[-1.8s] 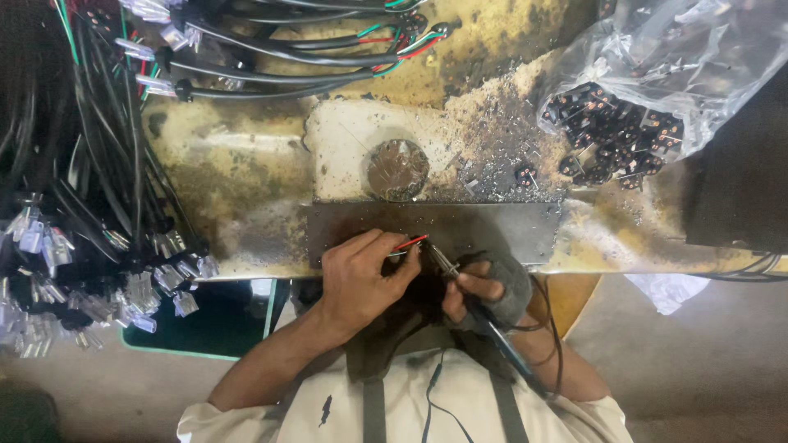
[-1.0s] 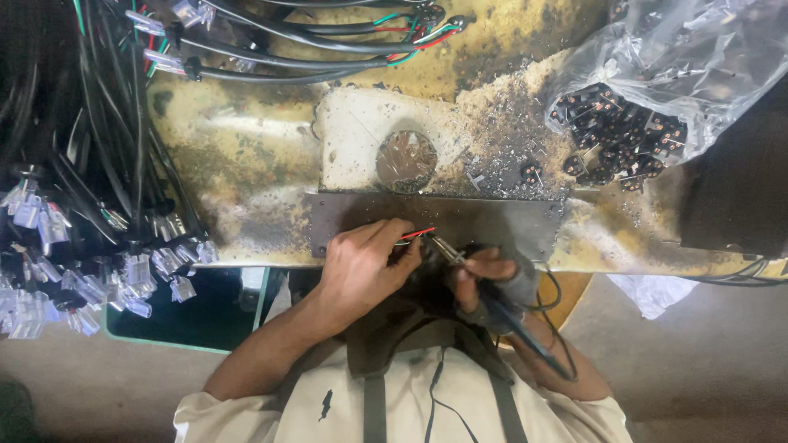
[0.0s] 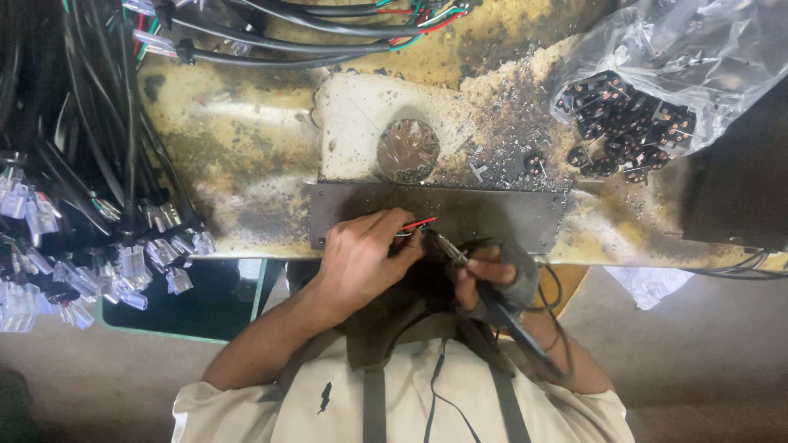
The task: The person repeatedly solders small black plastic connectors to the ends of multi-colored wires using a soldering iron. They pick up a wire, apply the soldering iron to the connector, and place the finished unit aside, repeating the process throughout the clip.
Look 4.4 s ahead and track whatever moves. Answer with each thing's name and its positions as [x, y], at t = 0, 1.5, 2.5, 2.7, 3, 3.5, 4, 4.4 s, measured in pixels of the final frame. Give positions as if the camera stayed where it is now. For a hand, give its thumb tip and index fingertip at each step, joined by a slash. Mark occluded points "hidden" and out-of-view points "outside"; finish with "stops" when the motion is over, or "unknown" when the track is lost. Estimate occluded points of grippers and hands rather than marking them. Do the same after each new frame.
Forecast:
soldering iron with dark blue handle: [495, 299] [473, 296] [507, 289] [510, 285] [514, 294] [515, 282] [521, 284] [494, 288]
black cable with colored wires and connector: [408, 228] [410, 235] [428, 250] [433, 253] [449, 248] [432, 250] [407, 231] [419, 259]
left hand: [416, 235]/[407, 227] [418, 242]/[409, 235] [434, 258]/[425, 244] [438, 265]/[429, 250] [447, 256]/[450, 241] [427, 238]/[424, 234] [429, 220]/[416, 219] [432, 240]/[427, 237]
right hand: [468, 267]/[481, 268] [445, 281]/[435, 271] [455, 249]/[498, 243] [456, 247]/[484, 246] [462, 251]/[487, 252] [457, 255]/[500, 243] [469, 254]/[514, 244] [441, 262]/[487, 251]

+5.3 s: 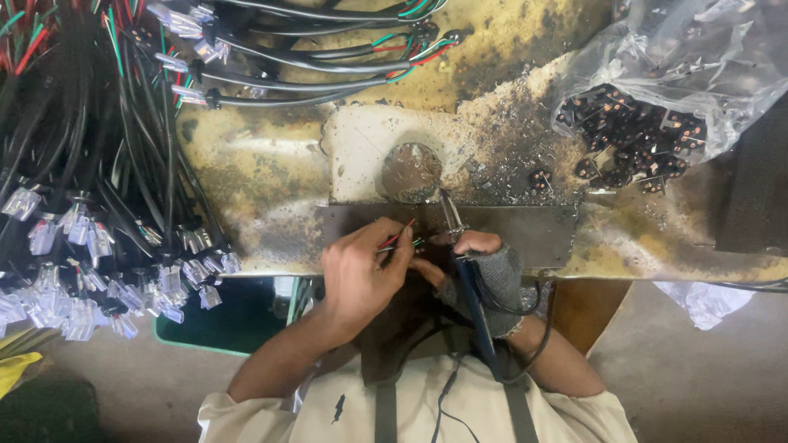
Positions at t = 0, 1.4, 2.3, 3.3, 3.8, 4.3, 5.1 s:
soldering iron with dark blue handle: [469, 281] [494, 319] [501, 316] [502, 314] [503, 314] [554, 280] [517, 290]
black cable with colored wires and connector: [389, 249] [390, 260] [392, 253] [393, 256] [393, 256] [395, 260] [390, 265]
left hand: [407, 230]/[399, 236] [403, 258]/[391, 257] [405, 252]/[394, 251] [407, 260]/[395, 254] [406, 255]/[392, 255] [411, 255]/[398, 257] [406, 261]/[393, 264]
right hand: [424, 259]/[456, 245] [446, 287]/[447, 290] [467, 270]/[472, 273] [471, 271]/[471, 277] [478, 283]/[488, 280] [510, 237]/[525, 229] [512, 259]/[496, 225]

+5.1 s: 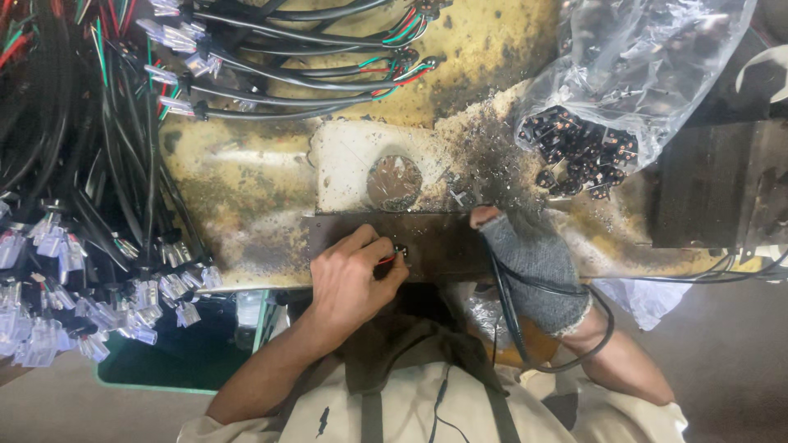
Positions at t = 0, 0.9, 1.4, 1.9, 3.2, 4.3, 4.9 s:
soldering iron with dark blue handle: [501, 273] [484, 250] [465, 272] [462, 275] [462, 277] stops
black cable with colored wires and connector: [385, 258] [393, 259] [395, 262] [378, 273] [378, 275] [385, 292] [398, 266]
left hand: [400, 253]/[387, 257] [408, 253]/[395, 257] [407, 257]/[395, 260] [372, 289]/[359, 289] [322, 377]/[324, 377] [377, 321]/[369, 300] [403, 307]/[420, 299]
right hand: [494, 247]/[480, 216] [443, 232]/[468, 222] [423, 252]/[444, 246] [422, 252]/[456, 243] [423, 250]/[458, 244] [422, 249]/[451, 243] [421, 257]/[451, 248]

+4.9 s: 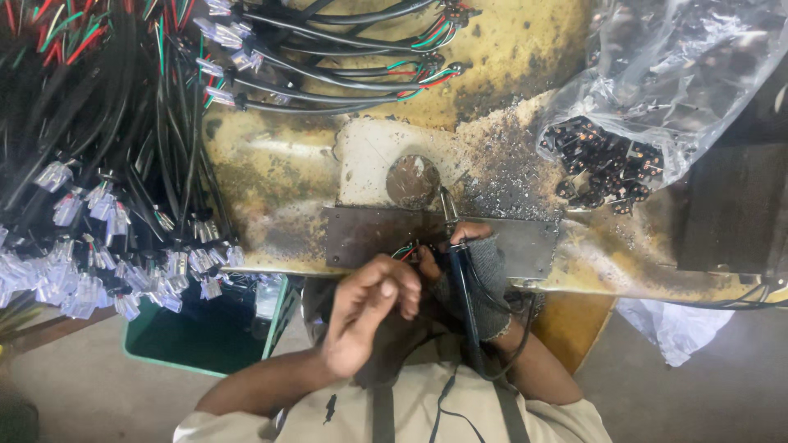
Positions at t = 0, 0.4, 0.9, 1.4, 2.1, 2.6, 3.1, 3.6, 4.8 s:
soldering iron with dark blue handle: [462, 274] [460, 272] [459, 270] [458, 269] [461, 266] [463, 272] [466, 274] [479, 292] [504, 269]
black cable with colored wires and connector: [401, 255] [383, 272] [382, 271] [383, 270] [385, 265] [378, 279] [376, 290] hidden hidden
left hand: [397, 286]/[416, 282] [497, 410]/outside [511, 416]/[530, 435] [501, 398]/[512, 437] [351, 307]/[353, 335] [288, 336]/[285, 339] [371, 315]/[363, 301] [239, 168]/[201, 152] [385, 266]/[390, 265]
right hand: [425, 249]/[455, 242] [424, 247]/[455, 239] [422, 250]/[455, 238] [422, 246]/[455, 238] [426, 244]/[459, 235] [426, 248]/[461, 242] [431, 250]/[464, 241] [442, 262]/[468, 256] [473, 241]/[502, 233]

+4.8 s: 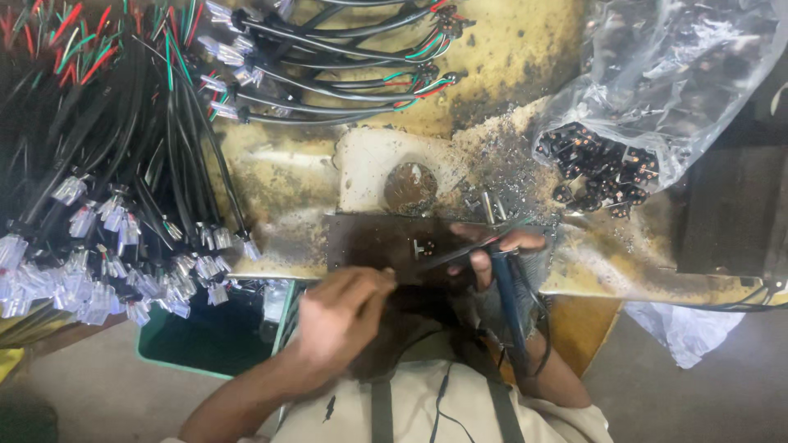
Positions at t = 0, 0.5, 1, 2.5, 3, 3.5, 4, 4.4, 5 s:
soldering iron with dark blue handle: [505, 281] [481, 282] [472, 263] [475, 264] [475, 262] [483, 265] [477, 265] [476, 268] [474, 275]
black cable with colored wires: [433, 263] [421, 261] [409, 248] [398, 265] [398, 264] [397, 268] [418, 250] [395, 259] [400, 255]
left hand: [383, 279]/[387, 279] [416, 274]/[406, 274] [413, 248]/[408, 238] [308, 361]/[303, 360] [309, 365]/[296, 357] [391, 288]/[376, 263] [405, 255]/[409, 242] [412, 250]/[408, 244] [413, 251]/[408, 245]
right hand: [473, 252]/[502, 243] [437, 252]/[464, 241] [434, 246]/[464, 230] [438, 246]/[473, 234] [437, 246]/[473, 234] [437, 255]/[455, 244] [440, 248]/[467, 234] [435, 246]/[458, 239] [434, 249]/[450, 242]

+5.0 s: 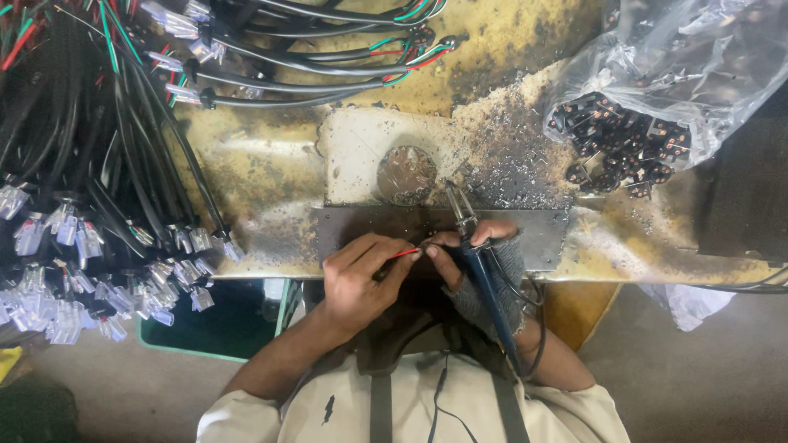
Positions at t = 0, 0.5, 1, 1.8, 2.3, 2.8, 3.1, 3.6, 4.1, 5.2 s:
soldering iron with dark blue handle: [480, 273] [486, 271] [475, 282] [469, 289] [501, 310] [488, 289] [470, 288] [466, 285] [477, 280] [493, 274]
black cable with colored wires: [399, 255] [372, 222] [367, 211] [397, 264] [402, 267] [382, 268] [381, 266] [286, 290] hidden hidden
black cable with colored wires: [193, 166] [193, 166] [193, 166] [193, 166] [193, 166] [193, 166] [193, 166] [193, 166] [193, 166] [424, 263]
left hand: [413, 252]/[407, 246] [384, 222]/[378, 215] [385, 208]/[378, 204] [417, 259]/[411, 251] [417, 262]/[412, 253] [403, 256]/[399, 254] [400, 254]/[394, 253] [292, 283]/[304, 285] [139, 59]/[120, 61] [426, 268]/[422, 257]
right hand: [436, 244]/[453, 237] [437, 255]/[469, 236] [441, 259]/[461, 247] [428, 264]/[455, 245] [475, 281]/[492, 275] [442, 274]/[471, 256] [426, 266]/[454, 253] [425, 281]/[419, 258] [429, 256]/[450, 242] [446, 255]/[475, 241]

